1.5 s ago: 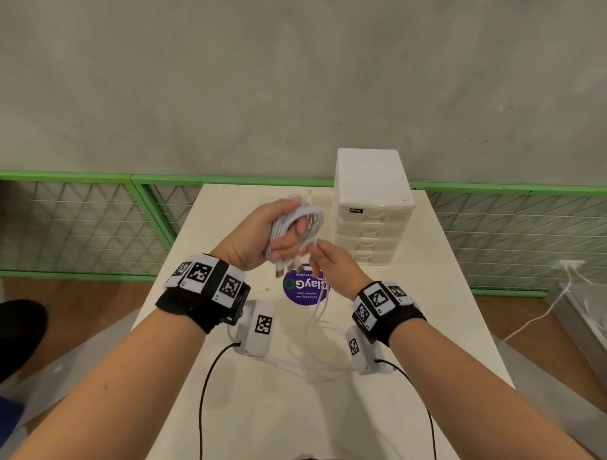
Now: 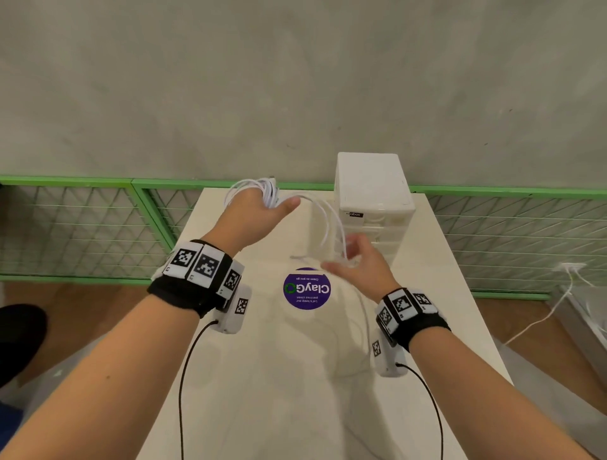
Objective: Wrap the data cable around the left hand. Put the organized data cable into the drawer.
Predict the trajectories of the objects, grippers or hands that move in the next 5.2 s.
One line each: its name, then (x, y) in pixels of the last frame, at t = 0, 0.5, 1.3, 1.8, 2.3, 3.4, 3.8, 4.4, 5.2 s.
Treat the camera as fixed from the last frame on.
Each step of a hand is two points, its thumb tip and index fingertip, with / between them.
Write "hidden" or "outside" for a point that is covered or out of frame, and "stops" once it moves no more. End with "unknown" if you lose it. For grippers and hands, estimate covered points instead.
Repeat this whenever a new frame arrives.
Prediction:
white data cable: (261, 193) (243, 206) (301, 221) (241, 202) (286, 263) (250, 223) (293, 268) (307, 278) (410, 238)
left hand: (297, 196)/(270, 215) (280, 213)/(248, 233) (297, 179)/(317, 221) (280, 201)/(270, 206) (314, 267)/(291, 284) (290, 233)/(277, 239) (316, 247)/(308, 279) (331, 288)/(322, 282) (367, 230)/(370, 245)
right hand: (323, 263)/(341, 243) (322, 246)/(300, 234) (312, 250)/(306, 252) (286, 293)/(269, 291) (301, 251)/(294, 240) (285, 278)/(282, 284) (297, 244)/(299, 236) (303, 246)/(310, 258) (401, 204)/(402, 208)

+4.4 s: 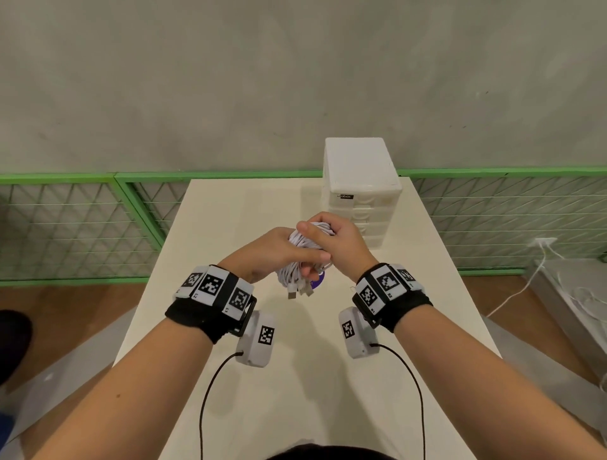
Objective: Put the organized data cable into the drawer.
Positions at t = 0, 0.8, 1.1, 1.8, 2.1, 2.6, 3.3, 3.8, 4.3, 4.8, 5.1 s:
white data cable: (305, 254) (399, 213) (410, 211) (404, 210) (399, 213) (364, 236) (354, 247) (359, 249) (361, 256) stops
translucent white plastic drawer: (372, 242) (372, 242) (359, 236) (359, 249) (362, 259) stops
left hand: (329, 261)/(319, 258) (358, 210)/(361, 224) (357, 244)/(362, 243) (360, 261)/(363, 262) (372, 283)/(369, 286) (366, 293)/(364, 297) (368, 276)/(352, 253) (362, 260)/(359, 246) (347, 216)/(349, 218) (352, 174)/(328, 173) (356, 174)/(332, 173)
right hand: (300, 224)/(307, 235) (389, 182)/(390, 186) (390, 190)/(389, 179) (390, 189)/(390, 183) (390, 188)/(389, 182) (377, 210)/(375, 213) (372, 240)/(367, 235) (366, 260)/(373, 241) (374, 261)/(373, 248) (367, 280)/(364, 247) (367, 279)/(364, 243)

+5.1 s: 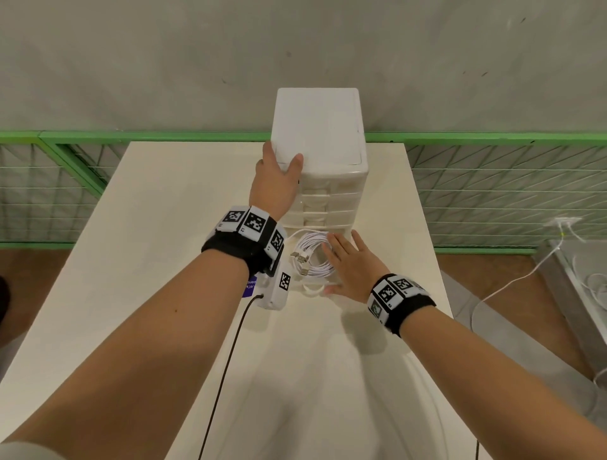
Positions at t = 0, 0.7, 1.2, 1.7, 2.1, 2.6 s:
white data cable: (313, 254) (309, 241) (307, 237) hidden hidden hidden
translucent white plastic drawer: (316, 264) (315, 248) (315, 235) stops
right hand: (320, 287)/(323, 239) (336, 271)/(330, 250) (328, 256)/(317, 248) (330, 257)/(327, 251) (322, 239)/(327, 249) (317, 248)/(311, 245)

